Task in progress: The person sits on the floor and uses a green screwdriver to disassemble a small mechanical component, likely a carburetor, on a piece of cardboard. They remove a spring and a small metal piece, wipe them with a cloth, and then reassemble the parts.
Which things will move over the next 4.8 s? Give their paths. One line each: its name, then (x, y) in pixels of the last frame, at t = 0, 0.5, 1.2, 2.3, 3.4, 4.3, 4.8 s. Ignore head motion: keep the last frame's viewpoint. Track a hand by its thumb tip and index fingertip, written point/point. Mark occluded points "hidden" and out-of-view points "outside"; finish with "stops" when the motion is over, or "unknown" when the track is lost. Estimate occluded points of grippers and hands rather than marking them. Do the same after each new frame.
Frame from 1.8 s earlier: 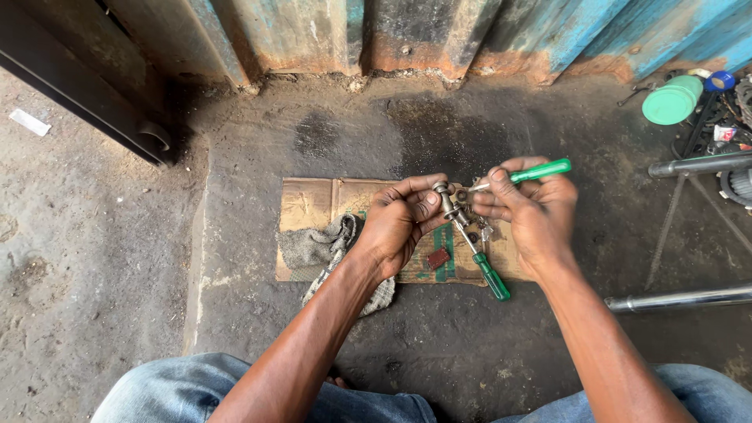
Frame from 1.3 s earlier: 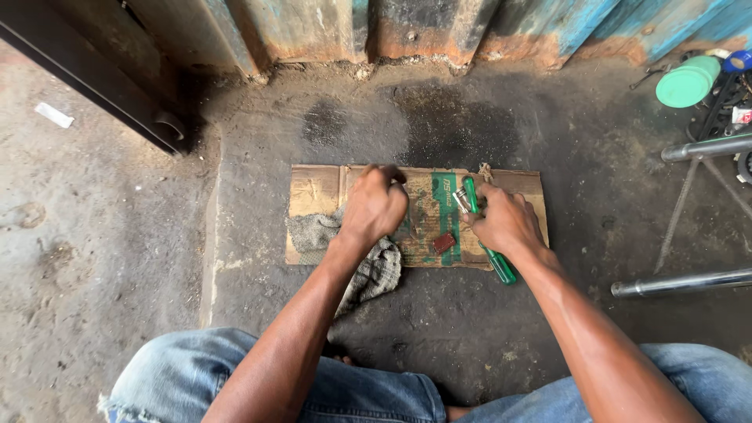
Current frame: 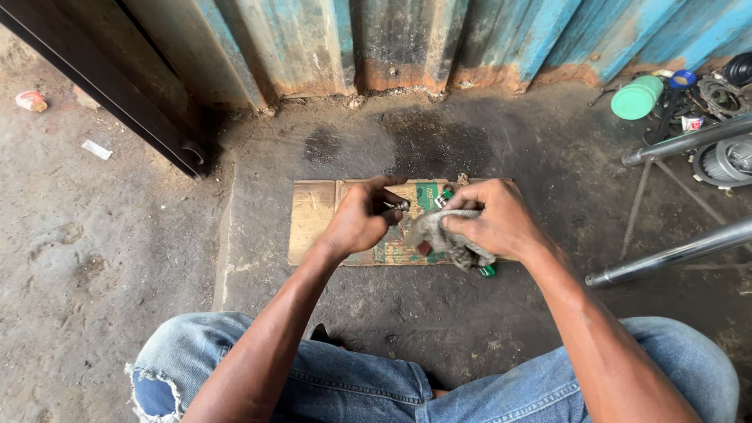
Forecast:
small metal piston: (399, 207) (412, 211) (432, 217) hidden hidden (419, 197) (412, 197)
grey cloth rag: (452, 239) (439, 272) (481, 259) (446, 253) (432, 255) (451, 265) (490, 245)
left hand: (399, 215)/(407, 178) (416, 242)/(432, 181) (413, 229)/(428, 201) (428, 242)/(427, 228) (411, 227)/(417, 232) (406, 201)/(410, 180) (400, 188)/(404, 182)
right hand: (451, 222)/(450, 211) (438, 222)/(440, 217) (456, 217)/(452, 209) (444, 221)/(446, 211) (438, 229)/(435, 227) (461, 254)/(450, 242) (422, 253)/(428, 235)

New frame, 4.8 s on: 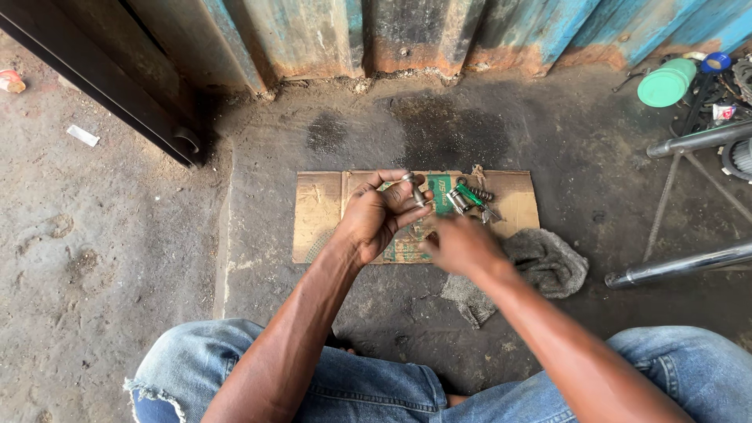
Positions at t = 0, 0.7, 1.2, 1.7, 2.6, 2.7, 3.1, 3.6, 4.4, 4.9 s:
small metal piston: (415, 190) (415, 193) (428, 201) (419, 195) (418, 193) (420, 199) (418, 200) (418, 192) (430, 200) (435, 201)
small red-brown sandpaper piece: (431, 240) (432, 214) (434, 189) (422, 197) (430, 204) (434, 196) (434, 201) (455, 185) (441, 193) (436, 204)
left hand: (402, 181)/(406, 174) (398, 185)/(410, 179) (412, 191)/(426, 184) (412, 201)/(420, 190) (414, 195)/(422, 185) (417, 202)/(426, 193) (414, 211)/(420, 194) (403, 191)/(411, 183) (431, 209)/(437, 197) (432, 207)/(442, 198)
right hand: (426, 248)/(432, 228) (427, 203)/(419, 192) (456, 195)/(428, 199) (455, 194)/(429, 200) (439, 199)/(437, 204) (439, 194)/(439, 197) (440, 192)/(441, 195) (465, 170)/(465, 174) (445, 197)/(445, 197) (450, 189)/(450, 187)

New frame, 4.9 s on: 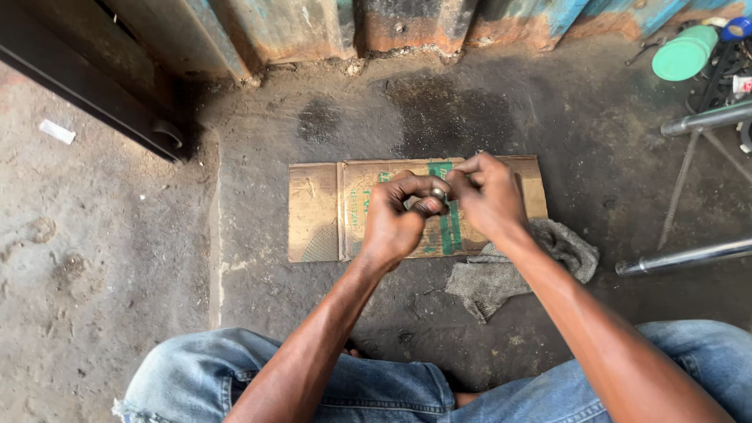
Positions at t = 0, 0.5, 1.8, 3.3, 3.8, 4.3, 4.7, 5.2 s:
small metal piston: (438, 194) (390, 206) hidden hidden hidden hidden hidden hidden
left hand: (436, 201)/(446, 191) (384, 210)/(393, 198) (398, 199)/(381, 204) (398, 206)/(381, 205) (396, 203)/(381, 208) (395, 200)/(383, 208) (396, 198)/(382, 221) (393, 207)/(382, 218)
right hand: (454, 179)/(455, 176) (432, 207)/(432, 200) (404, 205)/(401, 195) (404, 204)/(402, 196) (408, 212)/(406, 204) (406, 220)/(408, 214) (408, 204)/(404, 200) (404, 202)/(398, 194)

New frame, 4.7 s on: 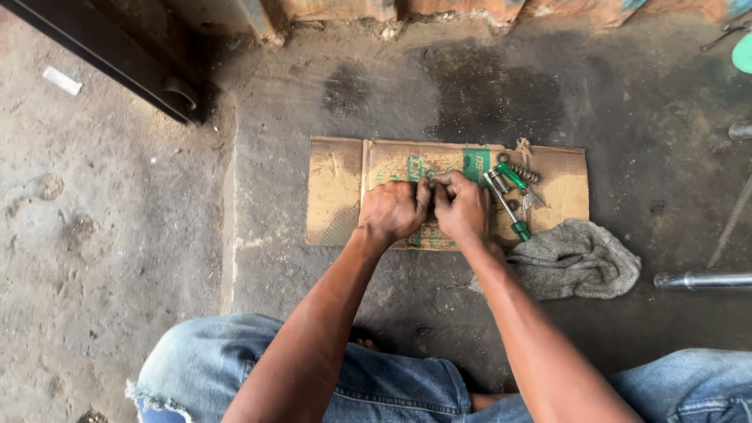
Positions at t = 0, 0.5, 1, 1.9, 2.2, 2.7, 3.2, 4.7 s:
small metal piston: hidden hidden hidden hidden hidden hidden (480, 207) (486, 192)
small red-brown sandpaper piece: hidden hidden hidden hidden hidden hidden (494, 196) (504, 177)
left hand: (428, 182)/(408, 204) (423, 190)/(409, 201) (427, 188)/(411, 199) (428, 190)/(409, 208) (428, 186)/(410, 209) (410, 177)/(425, 193) (466, 208)/(492, 211) (500, 206)/(505, 208)
right hand: (438, 188)/(434, 184) (435, 186)/(429, 176) (436, 197)/(430, 185) (433, 189)/(430, 176) (433, 186)/(428, 180) (492, 175)/(490, 162) (500, 199)/(498, 183) (511, 193)/(502, 189)

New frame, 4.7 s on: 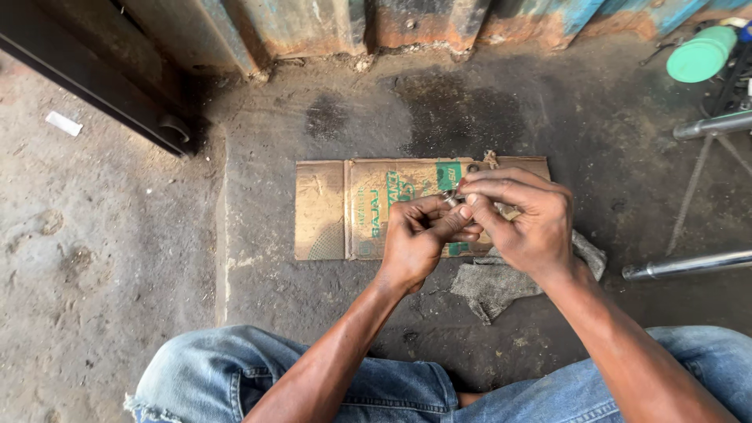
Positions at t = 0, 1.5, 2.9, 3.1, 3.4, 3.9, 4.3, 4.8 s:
left hand: (466, 213)/(471, 214) (424, 181)/(448, 191) (437, 190)/(441, 198) (435, 186)/(439, 196) (439, 188)/(441, 199) (442, 190)/(441, 197) stops
right hand: (469, 198)/(463, 195) (476, 193)/(472, 181) (466, 208)/(462, 193) (464, 211)/(458, 196) (469, 211)/(463, 197) (467, 217)/(462, 201) (467, 212)/(463, 202) (463, 219)/(457, 205)

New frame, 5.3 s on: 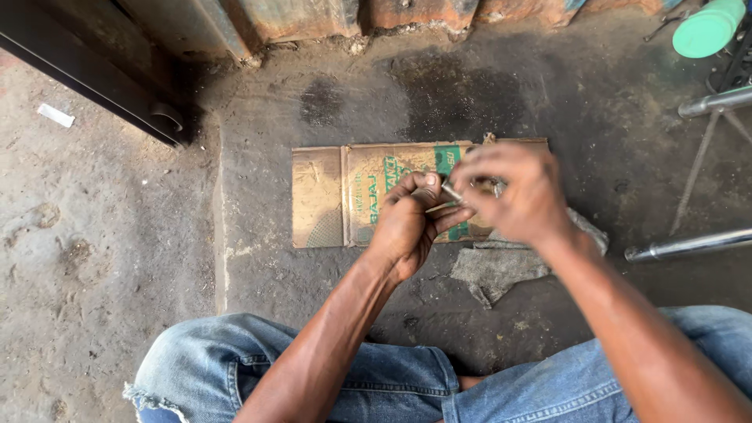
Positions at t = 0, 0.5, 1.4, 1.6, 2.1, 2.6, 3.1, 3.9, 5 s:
small metal piston: (451, 192) (444, 182) (438, 187) (437, 186) (435, 188) (430, 185) (442, 192) (439, 185) (438, 188)
small red-brown sandpaper piece: (458, 169) (468, 155) (447, 171) (446, 174) (444, 176) (439, 190) hidden hidden hidden
left hand: (433, 179)/(441, 183) (416, 170)/(441, 175) (419, 177)/(433, 175) (427, 180)/(435, 175) (424, 184)/(431, 176) (419, 179)/(431, 177) (432, 194)/(435, 191) (413, 170)/(427, 176) (423, 180)/(430, 178)
right hand: (459, 185)/(456, 178) (477, 161)/(473, 149) (443, 198)/(443, 191) (443, 199)/(445, 193) (446, 196)/(445, 184) (441, 211)/(442, 201) (450, 188)/(453, 188) (457, 174)/(457, 167) (441, 200)/(442, 194)

